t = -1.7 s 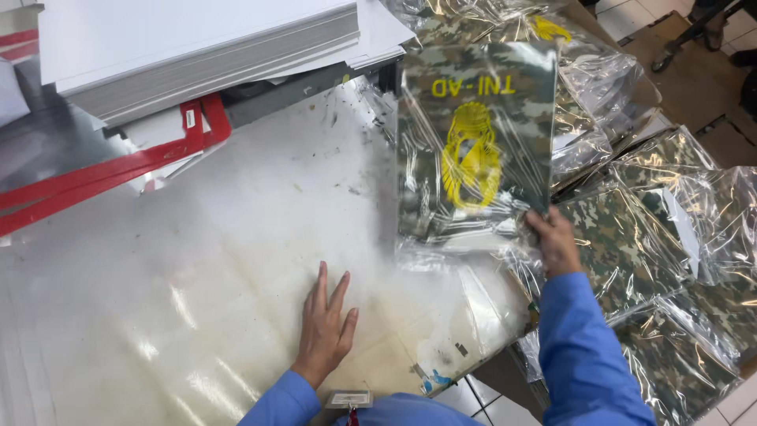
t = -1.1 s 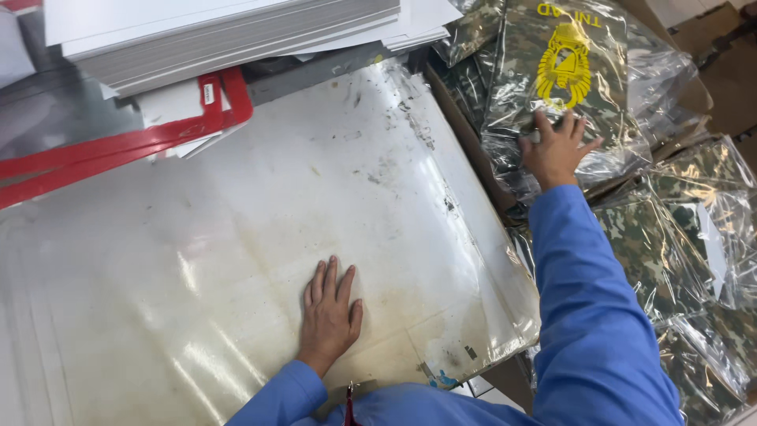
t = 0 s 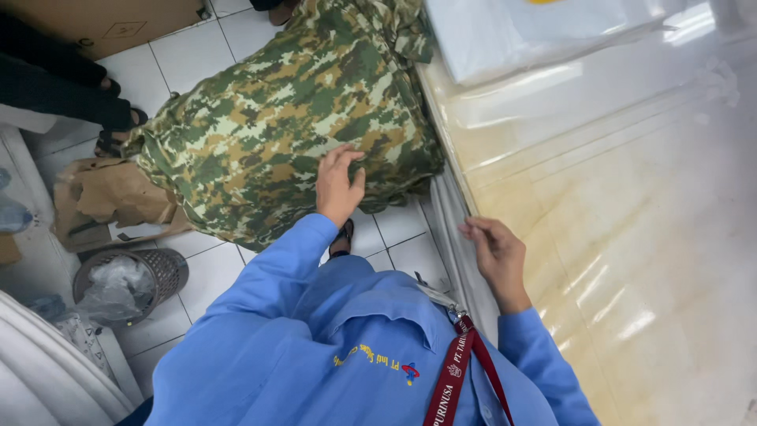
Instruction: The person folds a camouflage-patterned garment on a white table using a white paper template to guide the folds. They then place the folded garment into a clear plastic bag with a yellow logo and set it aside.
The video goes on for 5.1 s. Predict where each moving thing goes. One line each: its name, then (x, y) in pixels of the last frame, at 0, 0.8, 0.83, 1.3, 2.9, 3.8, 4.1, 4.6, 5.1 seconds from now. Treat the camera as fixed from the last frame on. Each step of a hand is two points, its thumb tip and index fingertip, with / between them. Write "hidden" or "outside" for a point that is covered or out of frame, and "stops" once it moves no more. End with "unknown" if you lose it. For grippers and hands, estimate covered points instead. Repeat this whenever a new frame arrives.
camouflage T-shirt: (296, 124) (238, 178) (238, 187) (160, 215) (722, 145) (581, 209) (550, 236) stops
left hand: (362, 178)/(364, 165) (259, 159)/(246, 122) (239, 158)/(229, 122) outside unknown
right hand: (475, 233)/(471, 225) (309, 268)/(318, 270) (303, 278)/(314, 278) (315, 241)/(317, 223) (507, 162)/(528, 168) (616, 332)/(647, 340) (586, 396)/(617, 409) outside (692, 255)/(710, 256)

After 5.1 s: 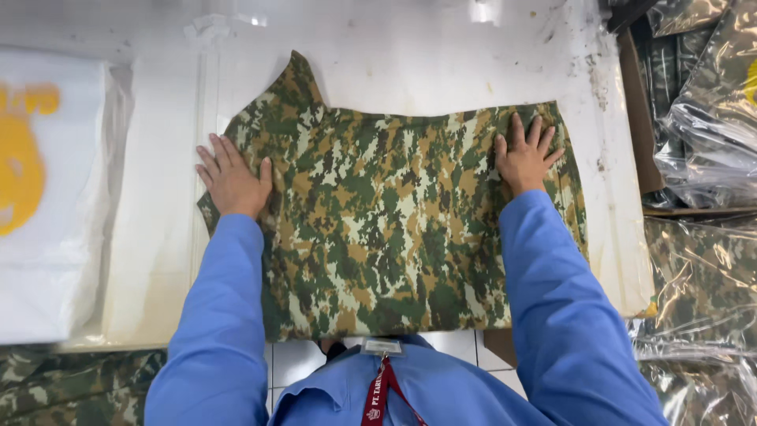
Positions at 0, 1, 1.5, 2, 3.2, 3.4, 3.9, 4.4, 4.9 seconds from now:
camouflage T-shirt: (396, 219) (391, 219) (401, 228) (405, 221) (360, 202) (370, 193) (400, 202) stops
white paper template: hidden hidden hidden hidden (495, 240) (446, 276) (377, 248) (313, 245) (296, 255)
left hand: (269, 167)/(225, 145) (220, 186)/(220, 181) (285, 171)/(249, 143) (287, 172)/(254, 143) (210, 214)/(171, 193) (217, 210)/(200, 191) (171, 303)/(158, 281) (209, 364)/(195, 348) (264, 295)/(260, 278)
right hand: (503, 139)/(518, 124) (506, 117)/(532, 97) (515, 98)/(536, 116) outside (619, 248)/(621, 234) (524, 284)/(524, 277) (459, 254)/(465, 240) (387, 236)/(395, 230) (382, 233)/(390, 226)

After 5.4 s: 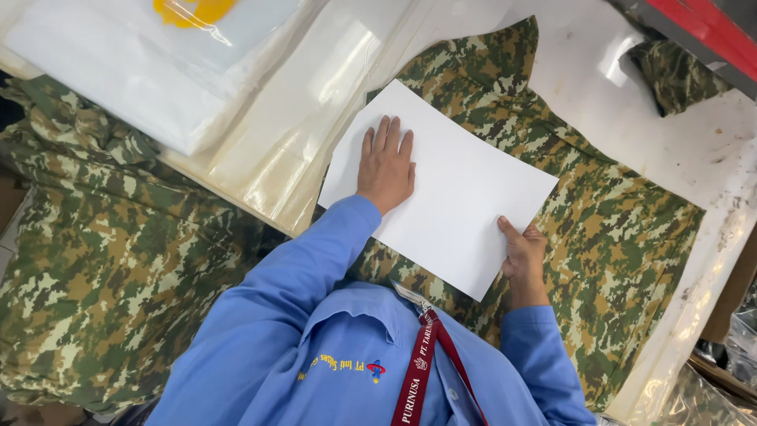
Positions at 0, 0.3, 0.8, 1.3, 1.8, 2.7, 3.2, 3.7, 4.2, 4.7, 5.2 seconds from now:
camouflage T-shirt: (503, 213) (503, 213) (506, 178) (508, 204) (517, 206) (508, 181) (526, 237) (495, 238) (498, 251) (486, 250) (505, 245)
left hand: (410, 170)/(409, 142) (423, 169)/(417, 135) (431, 166)/(421, 126) (412, 168)/(416, 126) (430, 174)/(417, 135) (429, 165)/(418, 127) (419, 158)/(407, 117) (413, 154)/(423, 162) (414, 154)/(412, 162) (393, 179)/(419, 171) (383, 192)/(404, 167)
right hand: (500, 222)/(508, 226) (519, 218)/(538, 224) (500, 80)/(516, 67) (453, 205)/(446, 194) (550, 83)/(562, 63) (514, 66)/(561, 39) (453, 224)/(450, 212) (669, 204)/(673, 182) (667, 342)/(672, 336) (660, 283)/(691, 280) (483, 229)/(490, 223)

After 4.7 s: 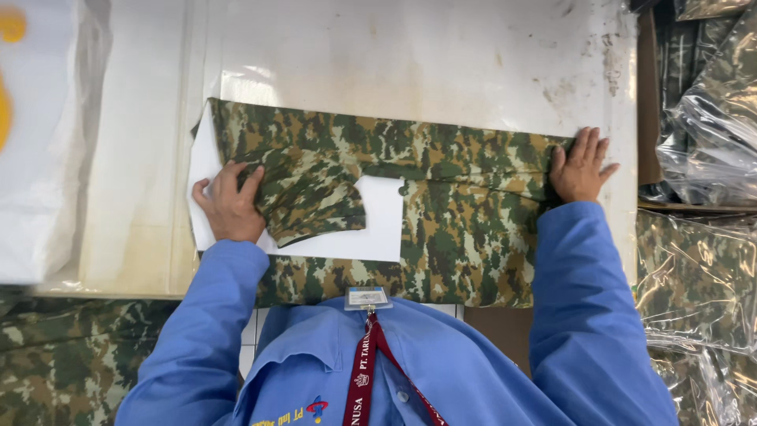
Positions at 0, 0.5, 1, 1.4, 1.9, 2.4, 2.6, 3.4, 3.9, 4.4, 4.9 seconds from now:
camouflage T-shirt: (396, 207) (406, 194) (409, 192) (416, 199) (406, 203) (399, 204) (401, 209) (397, 205) (406, 208) (416, 231) (399, 189)
left hand: (245, 195)/(262, 176) (251, 210)/(253, 178) (216, 117)/(224, 108) (216, 104)/(215, 102) (251, 174)/(231, 143) (222, 287)/(168, 304) (264, 302)/(207, 303) (436, 215)/(460, 204) (220, 285)/(155, 327) (249, 340)/(253, 337) (263, 189)/(277, 169)
right hand: (559, 153)/(586, 135) (359, 195)/(363, 185) (268, 166)/(265, 126) (270, 166)/(268, 124) (278, 172)/(282, 130) (578, 290)/(606, 304) (586, 302)/(620, 306) (578, 219)/(592, 217) (600, 316)/(588, 325) (605, 300)/(600, 300) (541, 238)/(548, 221)

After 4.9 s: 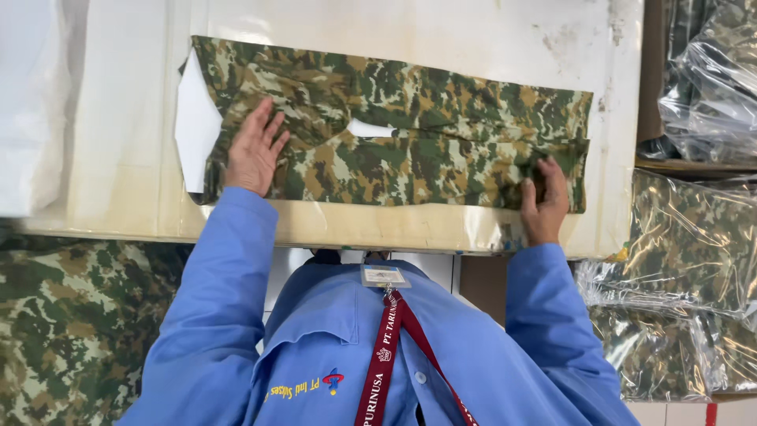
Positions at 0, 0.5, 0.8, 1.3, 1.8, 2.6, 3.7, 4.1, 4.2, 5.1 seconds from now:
camouflage T-shirt: (390, 133) (346, 121) (335, 123) (313, 110) (324, 106) (331, 109) (302, 105) (283, 100) (283, 101) (303, 104)
small clear plastic clip: hidden hidden hidden hidden hidden hidden hidden hidden outside (197, 102)
left hand: (250, 123)/(266, 107) (204, 114)/(200, 86) (228, 123)/(214, 80) (218, 125)/(203, 72) (192, 117)/(164, 85) (217, 117)/(225, 113) (201, 112)/(184, 94) (204, 117)/(182, 99) (202, 114)/(178, 96) (202, 117)/(154, 81)
right hand: (533, 188)/(542, 170) (361, 73)/(348, 65) (263, 80)/(253, 68) (233, 91)/(222, 75) (226, 104)/(223, 96) (220, 111)/(214, 99) outside outside outside (186, 91)/(183, 92)

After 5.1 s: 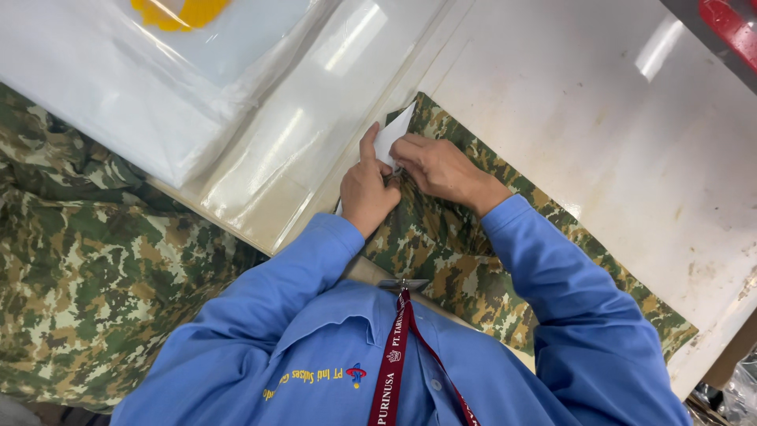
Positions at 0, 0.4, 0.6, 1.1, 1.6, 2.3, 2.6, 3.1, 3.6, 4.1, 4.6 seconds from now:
camouflage T-shirt: (503, 248) (499, 250) (503, 254) (519, 261) (504, 252) (532, 291) (538, 297) (537, 292) (513, 281) (451, 212) (487, 218)
white paper template: (432, 199) (432, 199) (432, 199) (432, 199) (432, 199) (432, 199) (432, 199) (432, 199) (432, 199) (456, 205) (480, 211)
left hand: (393, 188)/(374, 132) (391, 187)/(376, 131) (391, 188)/(379, 128) (390, 189)/(391, 129) (414, 218)/(424, 178) (485, 312)/(498, 310) (491, 316)/(512, 317) (520, 306)/(546, 308) (451, 261)/(469, 246) (345, 171)/(361, 176) (387, 268)/(394, 252)
right hand: (403, 168)/(401, 169) (398, 167)/(399, 172) (403, 172)/(401, 177) (405, 181)/(395, 186) (495, 304)/(496, 292) outside outside (662, 385)/(710, 390) (621, 338)/(687, 268) (379, 233)/(388, 191) (553, 283)/(559, 273)

